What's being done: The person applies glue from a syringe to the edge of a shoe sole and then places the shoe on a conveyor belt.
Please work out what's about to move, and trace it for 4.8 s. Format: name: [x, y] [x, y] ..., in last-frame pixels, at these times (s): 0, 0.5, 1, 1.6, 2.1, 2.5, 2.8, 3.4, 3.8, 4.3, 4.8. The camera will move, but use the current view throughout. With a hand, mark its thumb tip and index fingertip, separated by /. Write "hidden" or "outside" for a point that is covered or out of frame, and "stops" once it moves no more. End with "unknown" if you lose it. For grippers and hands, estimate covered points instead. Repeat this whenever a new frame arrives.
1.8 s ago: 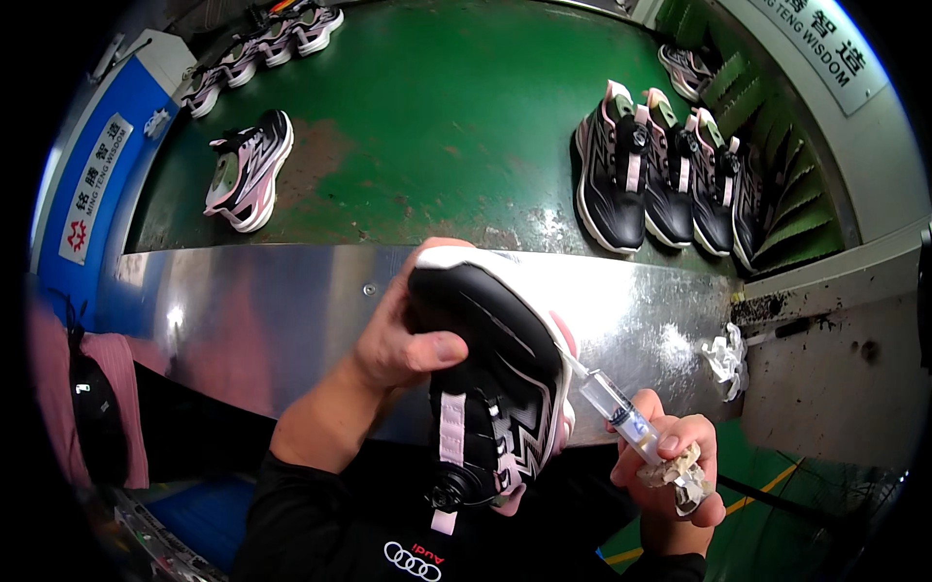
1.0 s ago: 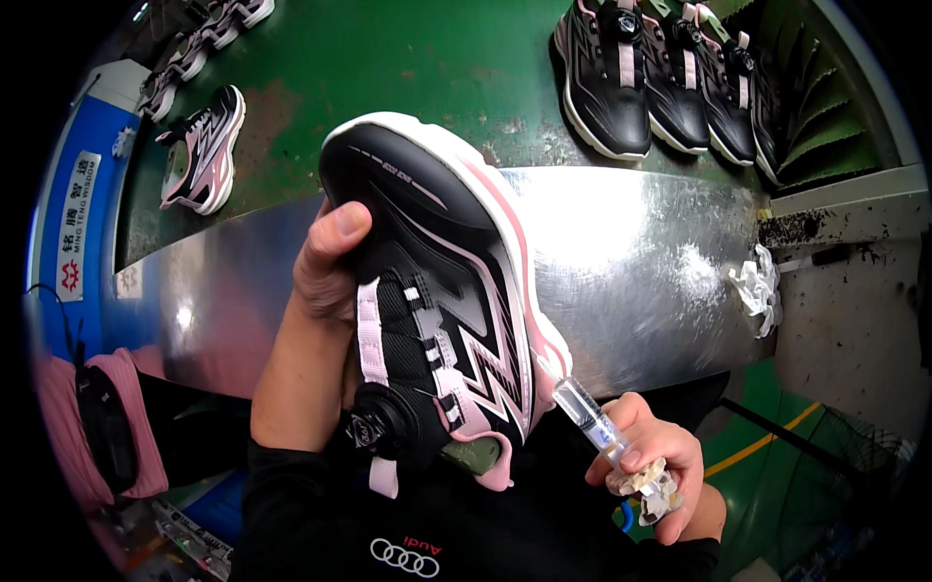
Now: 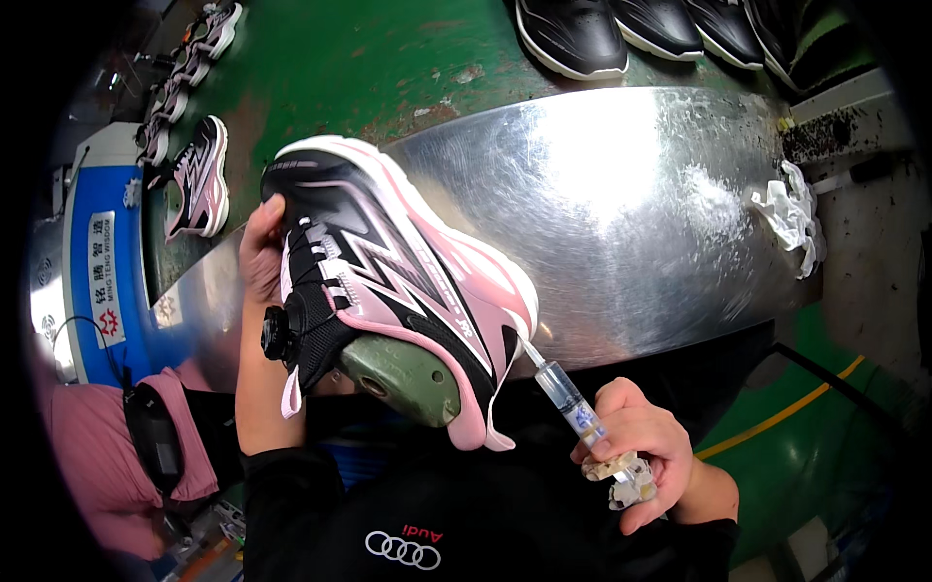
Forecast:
clear glue syringe with wrapped plunger: [578, 415] [539, 396] [531, 408] [554, 488] [653, 557] [676, 531] [661, 511] [653, 485] [693, 532] [669, 322] [578, 246]
black and pink sneaker: [400, 284] [377, 312] [405, 337] [430, 332] [493, 327] [513, 318] [528, 310] [527, 285] [511, 290] [388, 288] [385, 296]
left hand: [270, 193]/[293, 195] [268, 321]/[281, 300] [336, 444]/[350, 374] [424, 479]/[474, 399] [545, 447]/[583, 427] [586, 417]/[613, 387] [596, 405]/[636, 375] [614, 403]/[655, 364] [598, 415]/[631, 396] [286, 381]/[287, 357] [361, 367]/[299, 294]
right hand: [615, 536]/[590, 455] [561, 513]/[547, 432] [546, 535]/[535, 454] outside/[557, 537] outside outside [594, 571]/[617, 549] [601, 520]/[610, 515] [596, 556]/[630, 566] [603, 424]/[657, 353] [519, 380]/[567, 263]

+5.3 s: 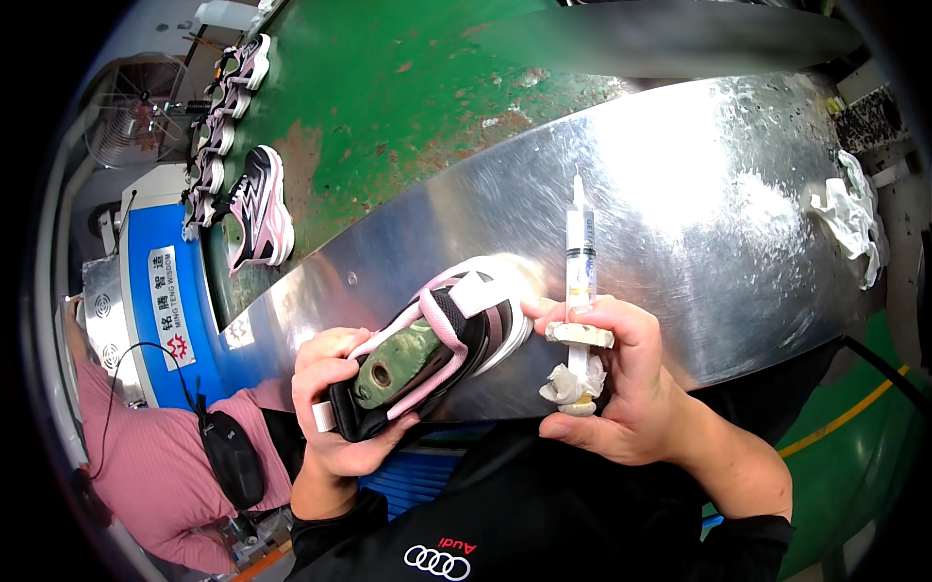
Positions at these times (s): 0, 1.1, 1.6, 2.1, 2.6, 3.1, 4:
clear glue syringe with wrapped plunger: [580, 276] [747, 237] [738, 241] [726, 239] [743, 268] [781, 324] [538, 550]
black and pink sneaker: [430, 342] [437, 10] outside stops
black and pink sneaker: [256, 210] [256, 210] [256, 210] [265, 206] [339, 322] [446, 261] [404, 378]
left hand: [417, 414]/[350, 362] outside [306, 189]/[320, 185] [247, 252]/[261, 255] [379, 430]/[412, 432] [345, 200]/[357, 203] [399, 380]/[352, 250]
right hand: [541, 428]/[574, 312] [666, 335]/[729, 262] [673, 338]/[724, 264] [667, 327]/[717, 252] [696, 371]/[739, 280] [745, 410]/[781, 307] unknown

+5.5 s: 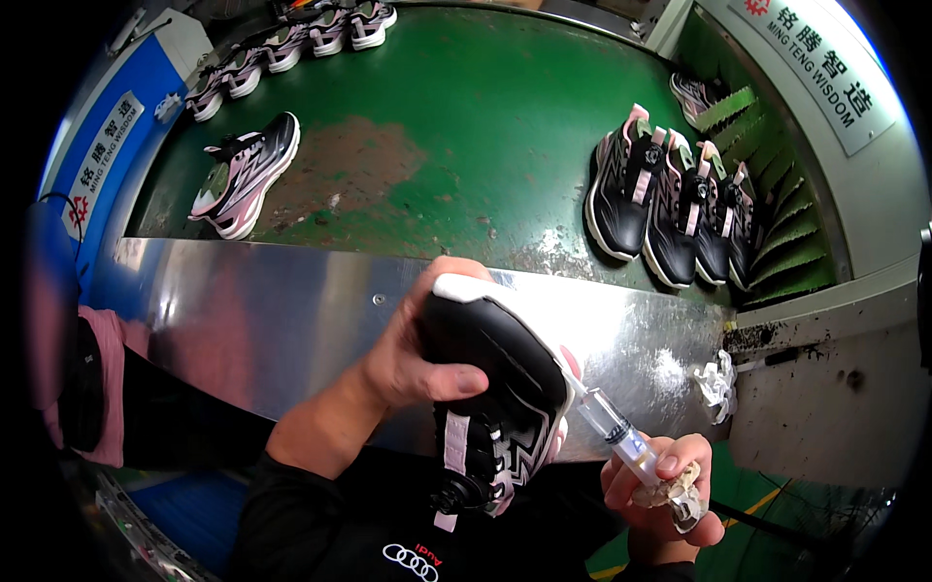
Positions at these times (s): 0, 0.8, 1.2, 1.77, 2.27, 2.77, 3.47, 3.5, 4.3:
clear glue syringe with wrapped plunger: [629, 444] [587, 471] [578, 492] [572, 491] [561, 465] [544, 465] [549, 485] [550, 489] [629, 573]
black and pink sneaker: [498, 390] [476, 357] [467, 356] [440, 364] [382, 377] [393, 391] [460, 403] [458, 401] [504, 426]
left hand: [477, 387]/[484, 283] [445, 285]/[484, 246] [419, 249]/[470, 242] [411, 232]/[445, 239] [313, 287]/[327, 270] [292, 381]/[303, 378] [400, 523]/[418, 453] [403, 523]/[420, 454] [524, 516]/[555, 487]
right hand: [720, 540]/[660, 468] [652, 562]/[602, 494] [645, 573]/[599, 515] [618, 574]/[584, 516] [588, 554]/[571, 489] [558, 553]/[554, 488] [559, 581]/[554, 515] outside/[554, 518] outside

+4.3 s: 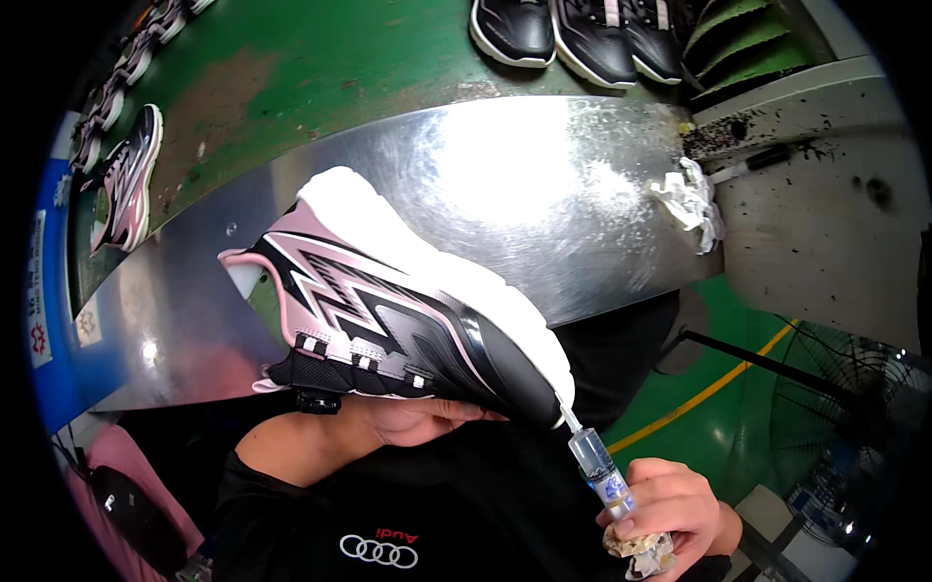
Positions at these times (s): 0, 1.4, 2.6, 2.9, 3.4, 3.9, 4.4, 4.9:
clear glue syringe with wrapped plunger: [610, 486] [585, 437] [603, 219] [589, 235] [596, 233] [591, 223] [607, 231] [623, 276]
black and pink sneaker: [400, 308] [436, 256] [415, 93] [477, 4] stops
black and pink sneaker: [125, 182] [125, 182] [125, 182] [125, 182] [139, 171] [141, 179] [320, 217] [307, 213]
left hand: [463, 417]/[495, 371] [525, 350]/[559, 310] [380, 164]/[406, 141] [335, 149]/[350, 151] [100, 235]/[119, 235] [101, 201]/[111, 212] [353, 347]/[351, 355] [236, 136]/[240, 148]
right hand: outside/[617, 545] [540, 477]/[551, 464] [549, 286]/[591, 232] [543, 289]/[583, 234] [541, 296]/[586, 238] [538, 286]/[581, 238] [563, 307]/[598, 243] [590, 333]/[622, 261]

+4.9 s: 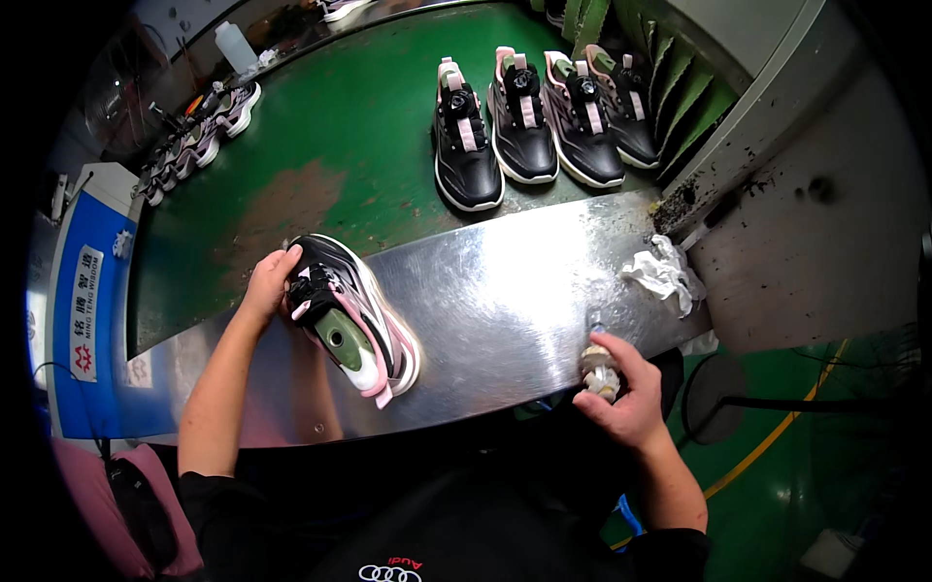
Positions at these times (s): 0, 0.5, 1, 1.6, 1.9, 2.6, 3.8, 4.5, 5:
clear glue syringe with wrapped plunger: [597, 349] [588, 353] [458, 375] [424, 371] [427, 369] [469, 363] [500, 434] [503, 432] [474, 407]
black and pink sneaker: [354, 316] [338, 325] [271, 353] [265, 362] [256, 353] [273, 309] [354, 317] [371, 342] [351, 372]
left hand: [296, 250]/[299, 260] [324, 299]/[344, 236] [358, 379]/[337, 284] [363, 390]/[339, 294] [350, 378]/[329, 286] [304, 330]/[320, 250] [280, 262]/[327, 239] [287, 262]/[318, 255] [262, 350]/[273, 334]
right hand: [573, 400]/[595, 338] [643, 488]/[600, 360] [660, 446]/[473, 390] [598, 482]/[439, 388] [556, 487]/[452, 379] [584, 471]/[488, 380] [576, 524]/[517, 459] [559, 513]/[512, 455] [504, 493]/[479, 428]

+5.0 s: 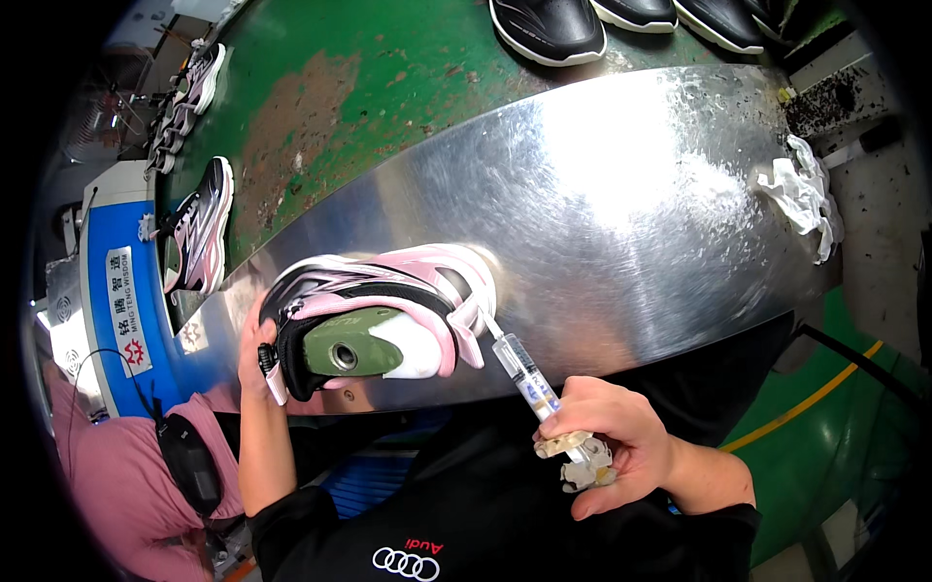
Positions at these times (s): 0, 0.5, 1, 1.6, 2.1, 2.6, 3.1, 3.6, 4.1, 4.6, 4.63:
clear glue syringe with wrapped plunger: [536, 393] [517, 409] [517, 438] [591, 533] [673, 553] [667, 531] [652, 505] [663, 481] [683, 320] [674, 235] [675, 236]
black and pink sneaker: [379, 320] [385, 349] [408, 338] [411, 370] [471, 350] [478, 346] [445, 335] [458, 309] [373, 373] outside outside
left hand: [270, 314]/[286, 284] [299, 402]/[318, 376] [385, 474]/[405, 385] [463, 482]/[512, 416] [552, 440]/[593, 395] [584, 414]/[615, 371] [578, 419]/[599, 384] [599, 397]/[639, 353] [410, 470]/[461, 407] [434, 114]/[472, 103] [434, 124]/[469, 113]
right hand: [565, 517]/[541, 432] [543, 530]/[522, 449] [538, 559]/[517, 480] outside outside outside/[617, 570] [595, 533]/[601, 534] [607, 517]/[615, 511] [625, 374]/[666, 318] [625, 307]/[661, 248] [628, 307]/[663, 247]

